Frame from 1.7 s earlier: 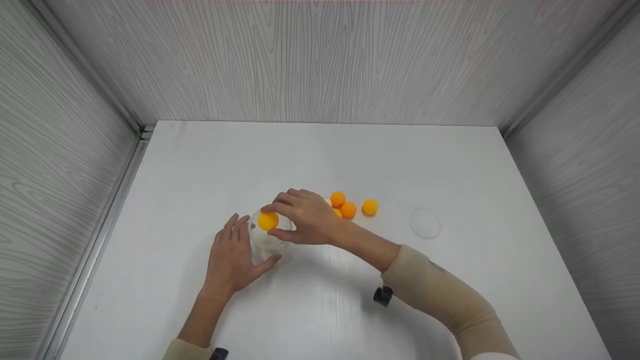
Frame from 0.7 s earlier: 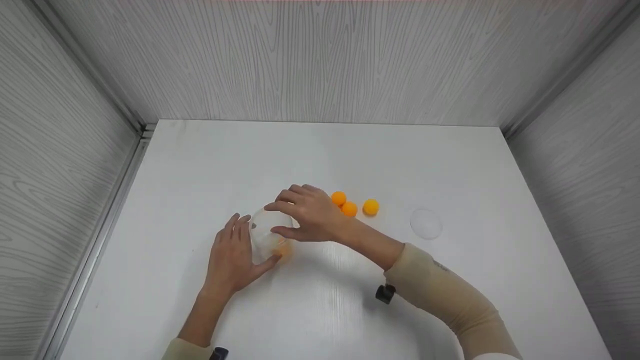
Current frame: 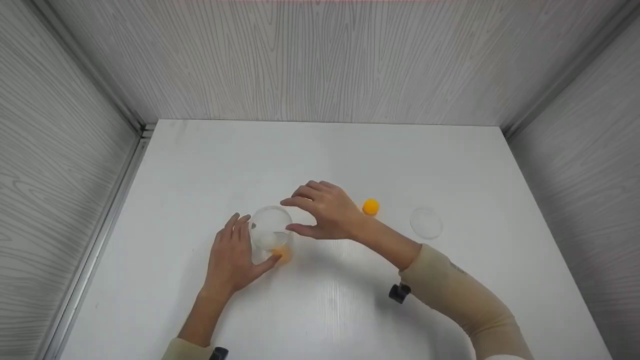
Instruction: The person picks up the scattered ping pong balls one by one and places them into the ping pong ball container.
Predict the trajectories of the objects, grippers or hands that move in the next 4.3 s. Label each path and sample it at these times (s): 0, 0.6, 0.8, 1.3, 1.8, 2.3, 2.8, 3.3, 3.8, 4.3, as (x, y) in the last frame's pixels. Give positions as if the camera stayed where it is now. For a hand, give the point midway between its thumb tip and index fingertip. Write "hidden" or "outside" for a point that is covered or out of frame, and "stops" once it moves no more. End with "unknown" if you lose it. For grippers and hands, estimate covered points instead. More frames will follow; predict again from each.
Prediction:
right hand: (281, 210) (295, 211) (300, 211) (314, 210) (333, 203) (342, 201) (350, 200) (358, 199) (363, 198) (363, 200)

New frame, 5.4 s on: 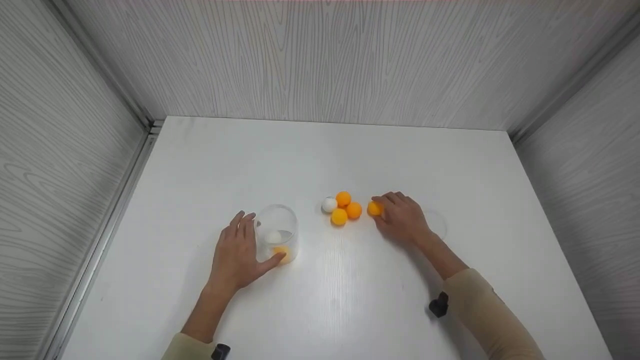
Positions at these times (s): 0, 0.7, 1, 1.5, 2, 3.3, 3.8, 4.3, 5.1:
orange ping pong ball: (375, 208) (375, 207) (376, 205) (373, 203) (367, 201) (353, 200) (341, 200) (324, 200) (299, 208)
right hand: (369, 202) (369, 200) (368, 199) (367, 197) (361, 197) (346, 195) (334, 195) (317, 197) (293, 203)

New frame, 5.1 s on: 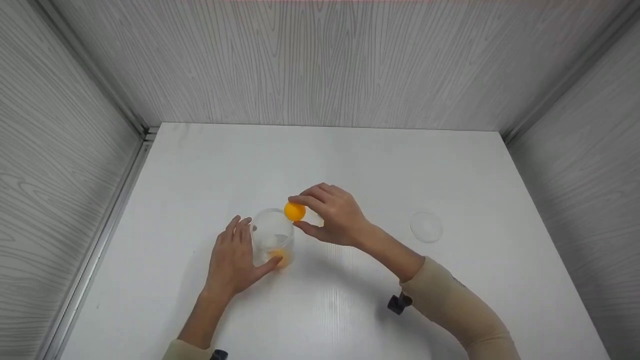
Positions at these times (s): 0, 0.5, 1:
orange ping pong ball: (294, 211) (282, 216) (277, 219)
right hand: (288, 207) (276, 211) (271, 215)

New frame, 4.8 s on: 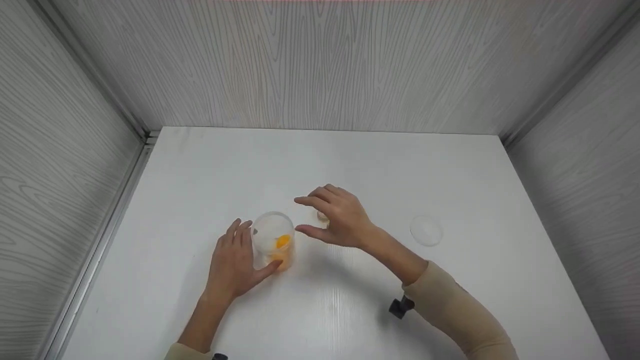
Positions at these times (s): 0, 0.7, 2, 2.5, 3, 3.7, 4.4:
right hand: (293, 210) (315, 204) (339, 205) (346, 208) stops

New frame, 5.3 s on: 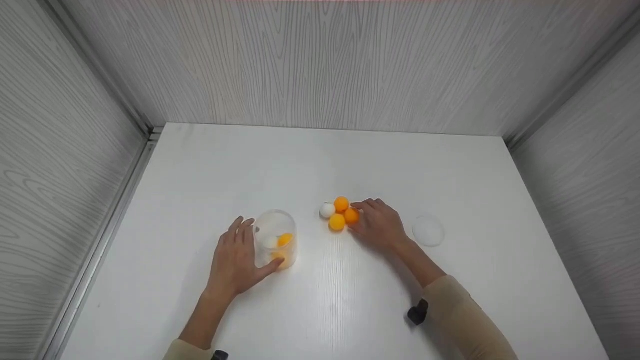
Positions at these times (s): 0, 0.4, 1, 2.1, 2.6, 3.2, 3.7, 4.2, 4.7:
orange ping pong ball: (352, 216) (352, 215) (353, 216) (360, 211) (361, 206) (357, 204) (353, 203) (345, 204) (338, 205)
right hand: (347, 211) (346, 211) (349, 211) (354, 205) (355, 201) (352, 200) (347, 199) (340, 200) (332, 201)

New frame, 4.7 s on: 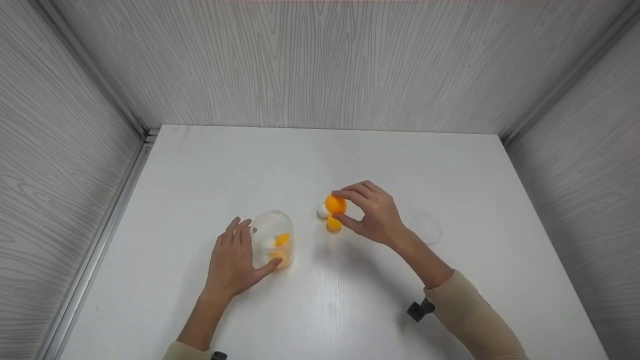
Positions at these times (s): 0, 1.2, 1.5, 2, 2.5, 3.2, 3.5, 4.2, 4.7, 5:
orange ping pong ball: (335, 204) (307, 211) (298, 211) (287, 216) (281, 220) (273, 223) (271, 223) (269, 248) stops
right hand: (329, 201) (301, 208) (292, 208) (282, 212) (275, 216) (267, 220) (265, 220) (263, 220) (266, 220) (272, 219)

